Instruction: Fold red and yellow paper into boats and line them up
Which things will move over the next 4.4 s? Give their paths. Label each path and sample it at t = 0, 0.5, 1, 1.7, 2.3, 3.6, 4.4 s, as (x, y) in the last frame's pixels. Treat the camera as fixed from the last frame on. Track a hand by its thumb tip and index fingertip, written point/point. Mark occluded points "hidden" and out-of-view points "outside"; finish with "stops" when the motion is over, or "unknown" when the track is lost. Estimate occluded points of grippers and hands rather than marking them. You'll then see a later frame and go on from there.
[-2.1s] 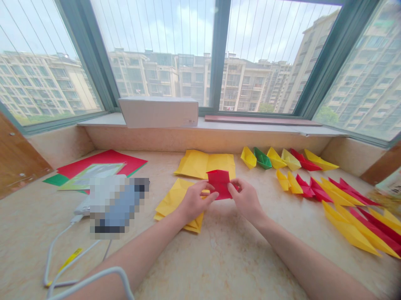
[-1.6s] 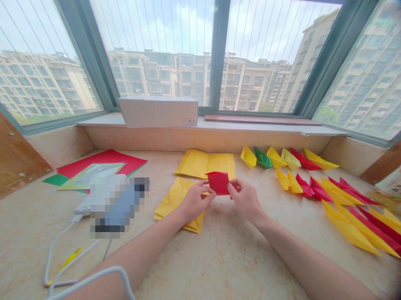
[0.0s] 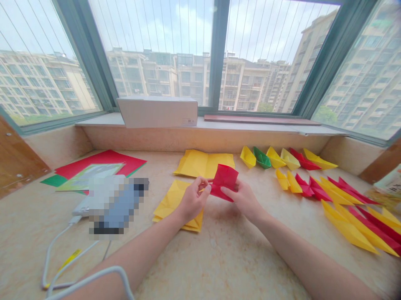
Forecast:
folded red paper: (224, 182) (224, 186) (215, 183) (209, 178) (206, 182) (206, 183) (211, 185)
left hand: (212, 187)/(209, 189) (211, 184)/(210, 185) (214, 187)/(215, 187) (214, 185)/(217, 185) (211, 183)/(220, 186) (212, 184)/(218, 191) (215, 190)/(225, 192)
right hand: (222, 188)/(220, 181) (221, 188)/(222, 179) (225, 184)/(231, 170) (222, 190)/(216, 186) (222, 195)/(210, 190) (219, 197)/(208, 190) (221, 190)/(228, 171)

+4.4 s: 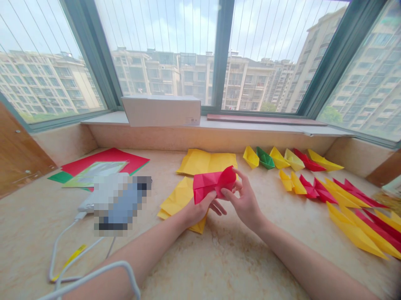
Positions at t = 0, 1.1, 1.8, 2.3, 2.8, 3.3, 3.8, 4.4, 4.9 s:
folded red paper: (214, 184) (211, 179) (211, 183) (217, 190) (223, 205) (220, 204) stops
left hand: (218, 189)/(228, 191) (213, 180)/(218, 191) (213, 181)/(218, 190) (222, 193)/(223, 206) (212, 182)/(220, 186) (217, 187)/(220, 188) (214, 184)/(221, 188) (213, 185)/(220, 190) (214, 184)/(218, 192)
right hand: (224, 190)/(231, 170) (224, 194)/(217, 195) (231, 186)/(229, 170) (225, 189)/(221, 180) (227, 189)/(225, 189) (224, 190)/(220, 183) stops

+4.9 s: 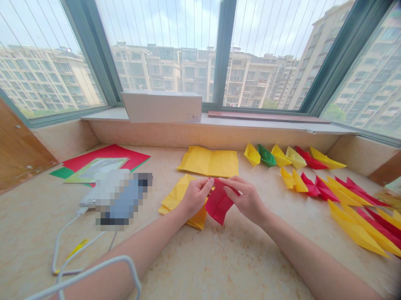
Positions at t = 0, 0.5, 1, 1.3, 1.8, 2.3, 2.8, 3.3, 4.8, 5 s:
folded red paper: (219, 201) (219, 201) (219, 201) (219, 201) (223, 200) (224, 204) (225, 204) (225, 206) (220, 190) (220, 186)
left hand: (215, 181)/(219, 189) (214, 180)/(219, 187) (214, 180)/(221, 184) (215, 180)/(221, 185) (215, 180)/(220, 184) (219, 184)/(220, 186) (219, 183)/(217, 189) (220, 187)/(221, 186) (214, 177)/(215, 180) (211, 174)/(211, 176)
right hand: (226, 188)/(218, 180) (226, 189)/(217, 182) (226, 189)/(217, 182) (226, 189)/(218, 182) (224, 187)/(225, 170) (224, 188)/(223, 172) (225, 187)/(224, 180) (225, 188)/(223, 181) (229, 180)/(227, 171) (232, 178)/(228, 170)

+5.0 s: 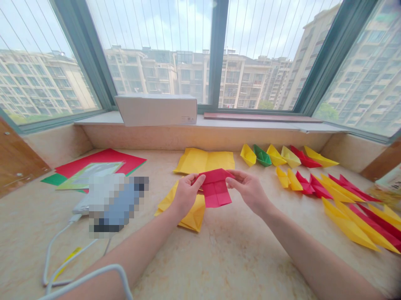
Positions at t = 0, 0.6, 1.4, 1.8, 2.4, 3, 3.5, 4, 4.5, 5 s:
folded red paper: (216, 187) (224, 200) (221, 212) (221, 215) (221, 216) (220, 218) (222, 209) (208, 190) stops
left hand: (207, 176)/(207, 178) (219, 191)/(221, 190) (220, 193)/(220, 190) (219, 191)/(220, 197) (220, 192)/(219, 199) (218, 191)/(216, 201) (221, 194)/(220, 190) (209, 180)/(204, 178) (202, 178)/(205, 172) (206, 180)/(204, 170)
right hand: (227, 179)/(224, 172) (225, 182)/(221, 182) (219, 189)/(217, 190) (219, 189)/(217, 189) (218, 190)/(217, 191) (219, 189)/(217, 190) (224, 180)/(222, 189) (223, 190)/(218, 174) (225, 192)/(213, 184) (222, 188)/(216, 185)

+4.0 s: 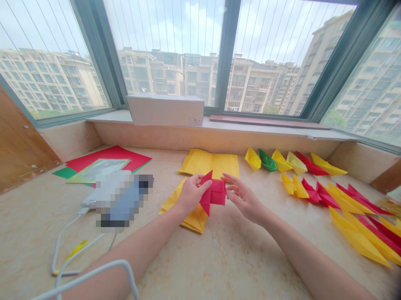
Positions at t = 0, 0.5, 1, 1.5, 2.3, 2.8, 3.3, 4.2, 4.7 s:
folded red paper: (212, 192) (214, 192) (213, 191) (212, 189) (217, 189) (220, 194) (216, 192) (223, 200) (223, 204)
left hand: (214, 181)/(209, 179) (207, 179)/(210, 173) (211, 181)/(209, 172) (213, 180)/(210, 174) (216, 182)/(217, 180) (220, 190)/(223, 184) (217, 185)/(219, 182) (226, 198)/(228, 196) (227, 200)/(227, 196)
right hand: (227, 192)/(223, 176) (229, 195)/(218, 186) (227, 190)/(220, 187) (227, 193)/(218, 184) (231, 190)/(224, 180) (229, 187)/(226, 186) (227, 196)/(217, 188) (228, 192)/(225, 190) (227, 188)/(230, 186)

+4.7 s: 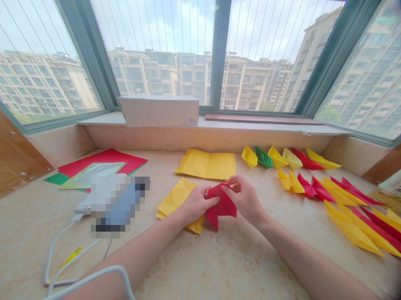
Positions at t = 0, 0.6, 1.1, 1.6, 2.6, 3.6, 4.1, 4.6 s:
folded red paper: (221, 203) (211, 186) (211, 188) (211, 187) (210, 186) (209, 186) (211, 188) (214, 189)
left hand: (224, 199)/(224, 196) (209, 182)/(207, 177) (210, 184)/(209, 182) (208, 182)/(207, 181) (207, 180)/(206, 179) (212, 183)/(206, 177) (212, 182)/(215, 181) (206, 180)/(209, 182)
right hand: (224, 187)/(227, 185) (226, 189)/(220, 177) (228, 189)/(223, 185) (225, 192)/(220, 188) (220, 197)/(211, 197) (223, 190)/(215, 179) (219, 198)/(211, 187) (227, 192)/(216, 186)

